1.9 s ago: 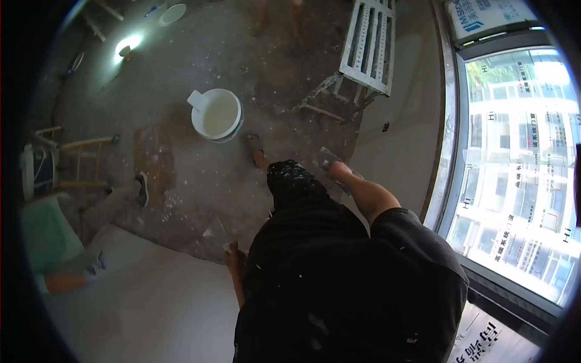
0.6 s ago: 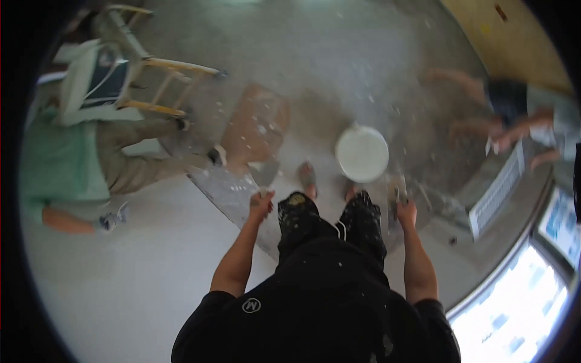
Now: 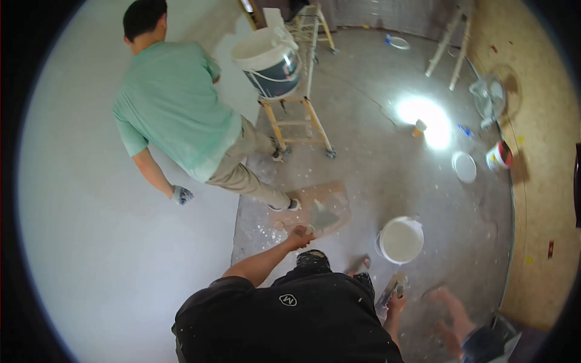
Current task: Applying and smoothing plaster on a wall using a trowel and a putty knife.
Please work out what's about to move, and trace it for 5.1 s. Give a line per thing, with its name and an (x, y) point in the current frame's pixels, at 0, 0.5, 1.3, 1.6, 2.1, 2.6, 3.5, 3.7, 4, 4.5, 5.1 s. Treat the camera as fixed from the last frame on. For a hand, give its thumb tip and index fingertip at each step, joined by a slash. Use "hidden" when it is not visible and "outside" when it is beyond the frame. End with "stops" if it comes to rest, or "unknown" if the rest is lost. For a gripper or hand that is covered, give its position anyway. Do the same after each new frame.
metal putty knife: (318, 221) (338, 141) (249, 45) (256, 63) (264, 65) (271, 59) (250, 31) (244, 13) (260, 14) (293, 51) (302, 179)
rectangular plastering trowel: (392, 291) (415, 207) (389, 101) (375, 87) (382, 92) (379, 89) (306, 24) (288, 18) (271, 14) (297, 54) (293, 157)
left hand: (317, 236)/(310, 238) (337, 157)/(332, 164) (246, 49)/(243, 55) (255, 62)/(248, 65) (265, 65)/(258, 70) (269, 58)/(266, 63) (244, 34)/(248, 39) (238, 17)/(243, 21) (257, 19)/(252, 15) (296, 66)/(292, 58) (320, 189)/(324, 183)
right hand: (394, 288)/(396, 293) (413, 202)/(417, 208) (387, 101)/(391, 101) (376, 86)/(381, 87) (382, 91)/(386, 92) (380, 88)/(384, 88) (312, 18)/(311, 24) (288, 14)/(282, 22) (269, 18)/(261, 20) (300, 65)/(293, 73) (299, 159)/(302, 174)

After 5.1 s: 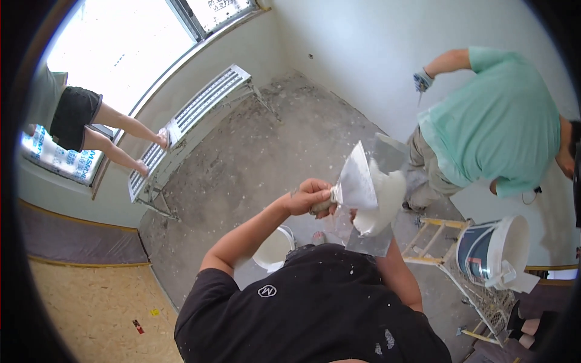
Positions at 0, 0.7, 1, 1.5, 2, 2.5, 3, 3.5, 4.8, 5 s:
metal putty knife: (350, 186) (251, 150) (248, 116) (246, 62) (250, 59) (236, 57) (238, 57) (248, 50) (266, 25) (263, 38)
rectangular plastering trowel: (379, 195) (306, 69) (299, 26) outside outside (296, 13) (316, 52) (299, 47) outside outside
left hand: (329, 193)/(334, 202) (247, 155)/(254, 160) (244, 121)/(250, 124) (242, 66)/(244, 69) (246, 62)/(249, 64) (232, 58)/(235, 60) (234, 57)/(239, 58) (245, 52)/(247, 54) (262, 29)/(262, 26) (258, 43)/(259, 42)
right hand: (373, 199)/(360, 193) (313, 68)/(300, 68) (300, 24)/(291, 24) outside outside (295, 17)/(294, 15) (313, 54)/(314, 54) (304, 49)/(305, 46) outside outside

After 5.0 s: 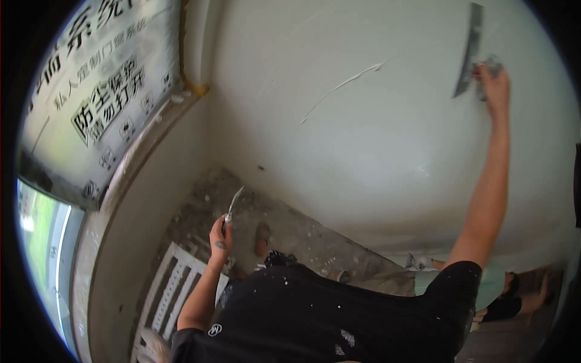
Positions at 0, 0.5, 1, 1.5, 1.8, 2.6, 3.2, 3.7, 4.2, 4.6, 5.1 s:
metal putty knife: (233, 205) (229, 227) (263, 246) (267, 257) (261, 257) (276, 193) (262, 169) (230, 144) (227, 137) (245, 140) (259, 150)
rectangular plastering trowel: (472, 54) (320, 66) (237, 122) (240, 157) (232, 187) (344, 165) (332, 168) (293, 114) (295, 40) outside (473, 28)
left hand: (230, 223)/(227, 216) (231, 243)/(229, 240) (265, 258)/(263, 256) (270, 263)/(270, 263) (264, 263)/(267, 262) (266, 206)/(268, 219) (258, 185)/(264, 193) (217, 153)/(219, 145) (216, 147)/(215, 145) (233, 150)/(231, 151) (247, 161)/(245, 165)
right hand: (480, 66)/(479, 66) (315, 76)/(332, 73) (236, 135)/(243, 128) (237, 162)/(240, 160) (242, 187)/(243, 184) (331, 163)/(325, 158) (334, 174)/(330, 181) (272, 129)/(279, 114) (273, 54)/(284, 44) outside (470, 35)/(464, 39)

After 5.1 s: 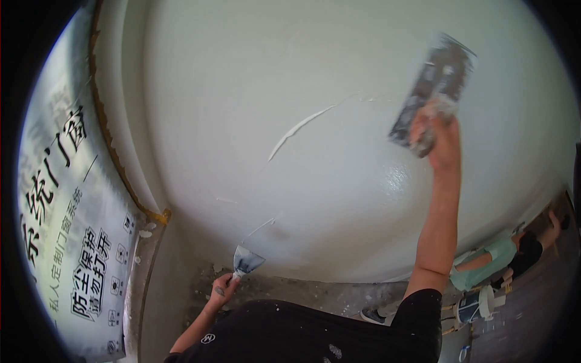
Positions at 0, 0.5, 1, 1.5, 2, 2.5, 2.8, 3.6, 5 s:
metal putty knife: (244, 264) (229, 257) (238, 259) (232, 254) (222, 253) (200, 263) (210, 263) (240, 267) (201, 275)
rectangular plastering trowel: (434, 93) (400, 29) (486, 121) (387, 37) (260, 161) (265, 231) (280, 241) (291, 232) (240, 267)
left hand: (238, 279)/(237, 281) (223, 271)/(223, 275) (228, 272)/(228, 275) (223, 267)/(223, 271) (215, 267)/(215, 273) (197, 277)/(199, 284) (203, 274)/(206, 281) (227, 274)/(227, 284) (185, 279)/(185, 268)
right hand: (432, 107)/(424, 110) (391, 24)/(393, 37) (486, 126)/(485, 128) (391, 40)/(398, 46) (271, 186)/(274, 172) (268, 242)/(269, 237) (287, 249)/(291, 244) (287, 239)/(283, 231) (236, 271)/(231, 262)

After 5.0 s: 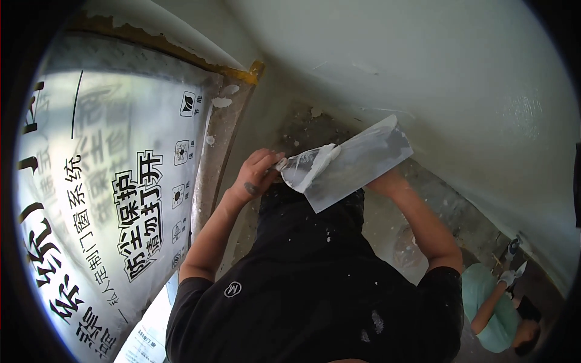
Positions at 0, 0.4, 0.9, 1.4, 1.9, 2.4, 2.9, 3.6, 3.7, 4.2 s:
metal putty knife: (302, 168) (271, 164) (260, 193) (259, 180) (266, 167) (304, 148) (279, 166) (274, 172) (277, 171) (276, 166)
rectangular plastering trowel: (359, 164) (333, 117) (308, 96) (303, 85) (308, 64) (316, 136) (273, 110) (269, 109) (270, 105) (281, 114)
left hand: (277, 170)/(280, 157) (266, 183)/(261, 180) (260, 209)/(255, 210) (260, 195)/(254, 195) (265, 184)/(264, 186) (288, 163)/(292, 174) (271, 181)/(278, 192) (268, 188)/(275, 198) (269, 187)/(276, 197) (269, 181)/(275, 191)
right hand: (352, 169)/(349, 153) (328, 126)/(327, 117) (298, 107)/(301, 95) (291, 96)/(296, 80) (295, 94)/(298, 77) (324, 139)/(328, 137) (278, 110)/(280, 113) (273, 103)/(275, 106) (273, 101)/(276, 104) (285, 109)/(290, 113)

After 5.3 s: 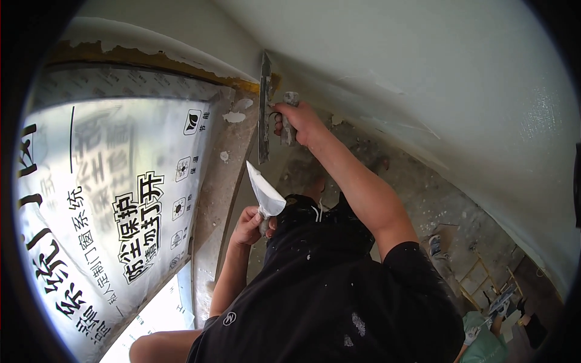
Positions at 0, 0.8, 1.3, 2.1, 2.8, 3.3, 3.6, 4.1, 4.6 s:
metal putty knife: (266, 197) (290, 198) (293, 195) (299, 185) (286, 155) (277, 179) (291, 205) (315, 225) (312, 219)
rectangular plastering trowel: (267, 108) (326, 114) (318, 88) (343, 122) (353, 171) (357, 161) (333, 126) (325, 105) (330, 109)
left hand: (256, 214)/(269, 221) (277, 213)/(286, 223) (281, 213)/(288, 222) (286, 202)/(291, 211) (283, 182)/(283, 181) (267, 197)/(263, 190) (293, 222)/(288, 220) (317, 239)/(312, 238) (312, 233)/(308, 232)
right hand: (272, 107)/(275, 111) (317, 135)/(326, 131) (308, 106)/(315, 93) (353, 139)/(358, 131) (353, 199)/(355, 185) (352, 173)/(349, 162) (329, 133)/(329, 125) (317, 109)/(322, 98) (319, 119)/(322, 108)

